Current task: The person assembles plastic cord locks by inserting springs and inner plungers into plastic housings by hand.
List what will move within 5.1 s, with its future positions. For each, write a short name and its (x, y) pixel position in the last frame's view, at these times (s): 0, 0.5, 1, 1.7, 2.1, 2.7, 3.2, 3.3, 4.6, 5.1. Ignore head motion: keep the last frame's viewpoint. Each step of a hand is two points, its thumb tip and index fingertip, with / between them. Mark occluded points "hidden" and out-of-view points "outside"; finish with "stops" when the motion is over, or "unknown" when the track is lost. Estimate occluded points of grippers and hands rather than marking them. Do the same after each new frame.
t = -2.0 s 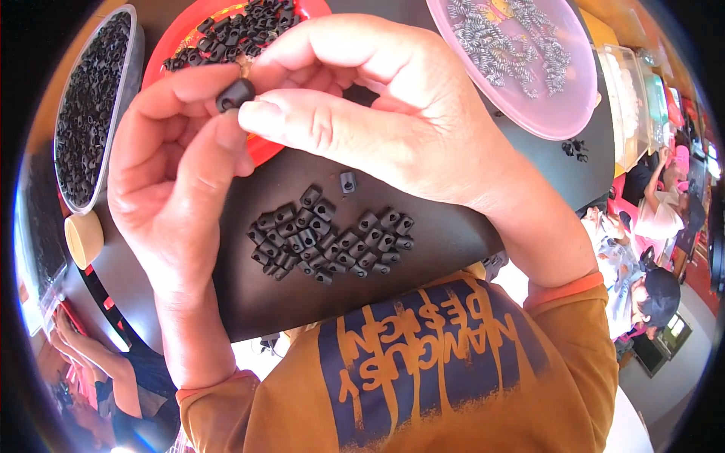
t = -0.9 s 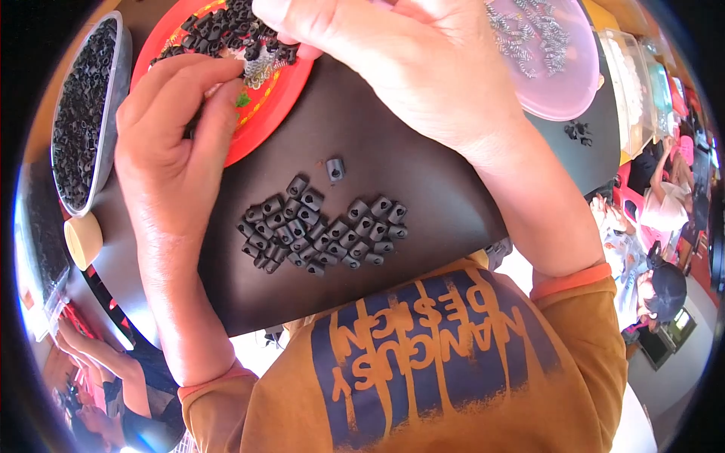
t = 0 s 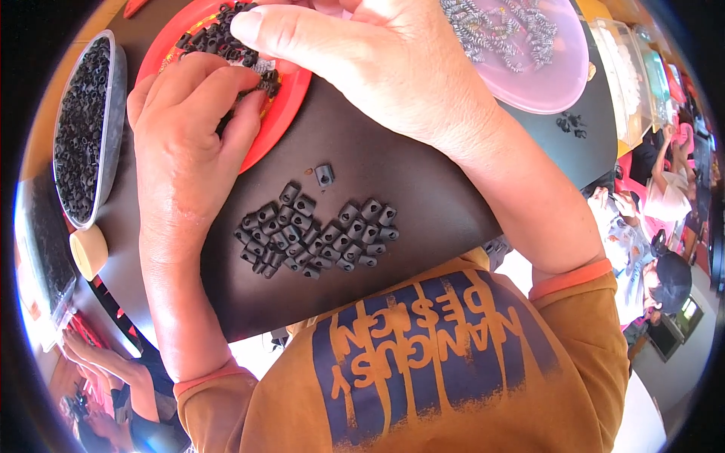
black cord lock housing: hidden hidden (229, 62) (231, 90) (231, 67) (231, 35) (239, 43) (243, 42) (213, 60) (205, 67)
small metal coil spring: hidden (246, 77) (214, 81) hidden hidden hidden hidden hidden hidden hidden
black cord lock plunger: hidden hidden hidden hidden hidden hidden hidden hidden (195, 65) (182, 70)
left hand: (244, 98)/(244, 83) (229, 91)/(226, 87) (193, 93)/(196, 89) (199, 102)/(207, 108) (153, 92)/(156, 86) (214, 103)/(214, 88) (220, 95)/(219, 84) (214, 92)/(214, 78) (166, 83)/(181, 49) (143, 96)/(166, 57)
right hand: (252, 15)/(264, 34) (243, 34)/(254, 42) (248, 72)/(263, 52) (259, 105)/(265, 80) (242, 45)/(245, 31) (240, 48)/(244, 40) (245, 58)/(252, 48) (248, 61)/(252, 48) (221, 66)/(221, 72) (214, 79)/(223, 35)

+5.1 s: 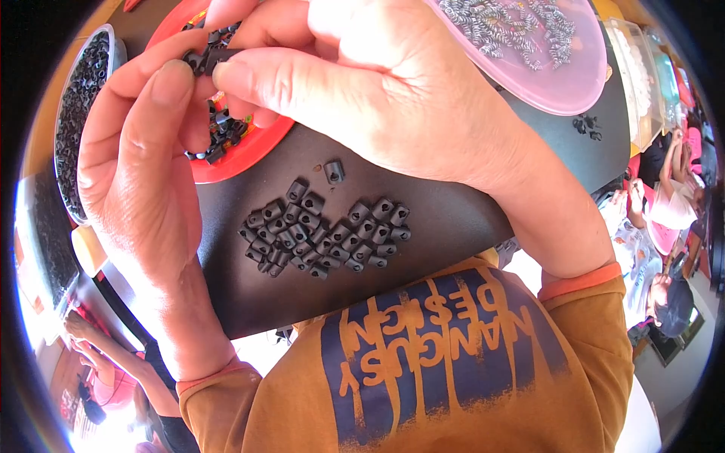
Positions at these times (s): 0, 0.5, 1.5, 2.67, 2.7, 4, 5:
black cord lock housing: (225, 59) (232, 79) (233, 74) (220, 89) (212, 88) hidden hidden
black cord lock plunger: (194, 61) (211, 77) (218, 74) hidden hidden hidden hidden
left hand: (150, 91)/(176, 47) (160, 112)/(186, 63) (211, 117)/(208, 53) (231, 111)/(209, 58) (229, 112)/(208, 64) (215, 84)/(216, 66) (174, 37)/(179, 24)
right hand: (237, 73)/(247, 22) (232, 93)/(236, 46) (216, 108)/(222, 69) (234, 67)/(248, 50) (234, 67)/(249, 49) outside outside

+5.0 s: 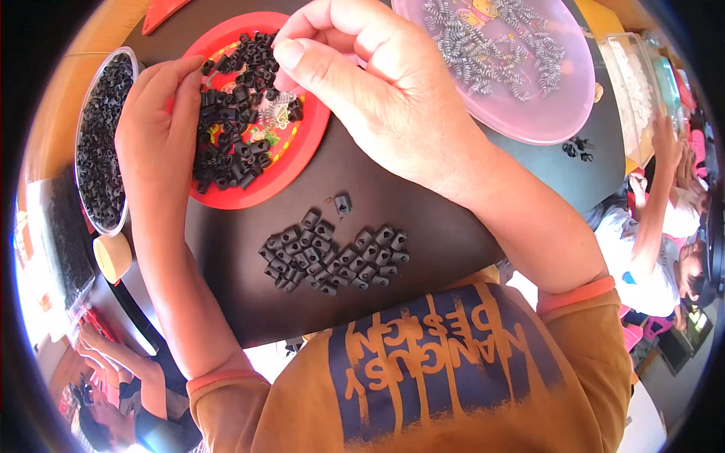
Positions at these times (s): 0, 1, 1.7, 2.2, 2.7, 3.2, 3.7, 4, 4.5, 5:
black cord lock housing: hidden (247, 87) (278, 50) (305, 22) (336, 19) (275, 49) (290, 43) (293, 41) (296, 50) (300, 60)
left hand: (192, 75)/(195, 62) (238, 109)/(225, 65) (247, 94)/(256, 75) (296, 109)/(300, 85) (239, 87)/(240, 74) (237, 125)/(238, 106) (243, 113)/(242, 96) (262, 124)/(258, 112) (267, 112)/(260, 108) (251, 96)/(252, 87)
right hand: (294, 49)/(293, 48) (263, 115)/(264, 97) (288, 35)/(284, 38) (306, 38)/(304, 30) (338, 30)/(334, 24) (272, 62)/(274, 54) (290, 57)/(290, 49) (294, 58)/(296, 52) unknown

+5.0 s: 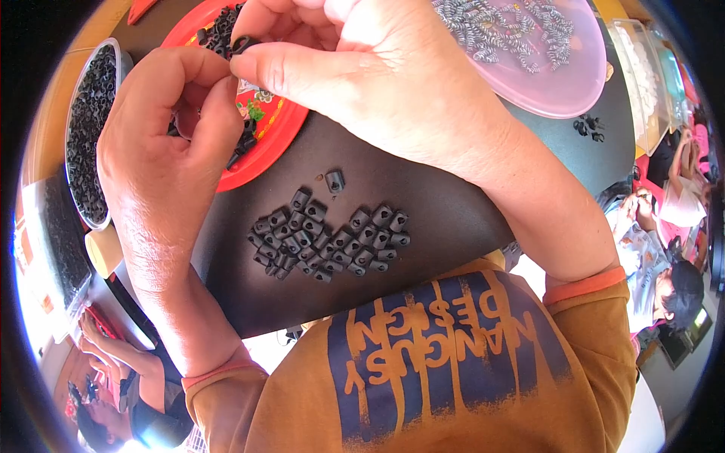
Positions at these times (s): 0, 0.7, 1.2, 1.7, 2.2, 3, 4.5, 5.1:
black cord lock housing: (244, 45) (243, 31) (251, 25) (255, 49) (251, 33) hidden hidden (204, 34)
small metal coil spring: hidden (233, 64) (212, 41) (234, 51) (230, 41) hidden hidden hidden
left hand: (212, 88)/(212, 79) (216, 82)/(219, 66) (196, 54)/(198, 28) (212, 69)/(214, 44) (220, 58)/(234, 19) (209, 103)/(210, 90) (188, 146)/(182, 139) (190, 140)/(188, 121)
right hand: (249, 60)/(254, 40) (241, 50)/(239, 43) (247, 44)/(242, 39) (270, 58)/(274, 37) (262, 46)/(279, 29) (224, 26)/(243, 16) (220, 28)/(227, 21) (207, 53)/(218, 40)

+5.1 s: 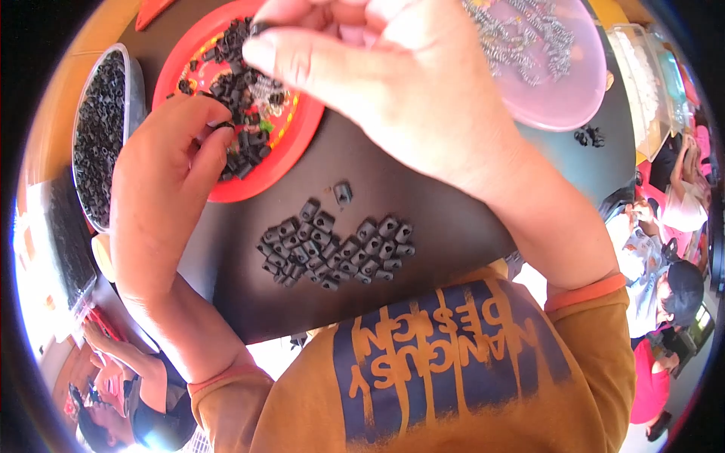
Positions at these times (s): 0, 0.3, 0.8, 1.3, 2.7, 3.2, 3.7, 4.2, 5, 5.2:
black cord lock housing: (263, 28) (260, 65) (268, 17) (269, 21) (255, 46) (247, 67) (250, 69) (249, 64) (238, 62) (234, 64)
left hand: (218, 138)/(216, 118) (216, 128)/(215, 107) (256, 102)/(258, 85) (273, 108)/(289, 79) (194, 78)/(204, 40) (201, 85)/(212, 42) (208, 86)/(221, 47) (205, 77)/(215, 38) (190, 84)/(209, 41) (186, 87)/(208, 46)
right hand: (267, 47)/(274, 36) (260, 92)/(269, 65) (267, 42)/(277, 24) (269, 48)/(279, 29) (265, 71)/(256, 50) (245, 87)/(249, 77) (248, 79)/(249, 79) (260, 72)/(257, 49) (256, 70)/(259, 35) (255, 75)/(257, 41)

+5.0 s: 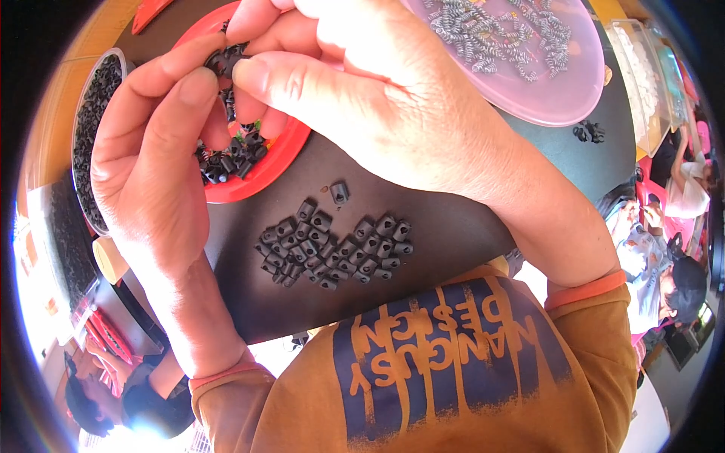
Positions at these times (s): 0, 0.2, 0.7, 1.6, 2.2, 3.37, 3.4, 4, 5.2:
black cord lock plunger: (217, 62) (215, 66) (229, 62) (233, 58) (224, 67) hidden hidden hidden (221, 64)
left hand: (187, 86)/(205, 42) (183, 89)/(205, 47) (211, 85)/(215, 50) (226, 92)/(216, 44) (237, 107)/(210, 50) (247, 105)/(199, 43) (247, 105)/(197, 41) (249, 96)/(209, 39) (231, 101)/(210, 44)
right hand: (255, 70)/(257, 34) (253, 75)/(255, 40) (260, 68)/(255, 43) (270, 73)/(273, 29) (271, 25)/(249, 45) (246, 51)/(238, 126) (239, 56)/(233, 128) (248, 90)/(244, 129) (241, 107)/(241, 124)

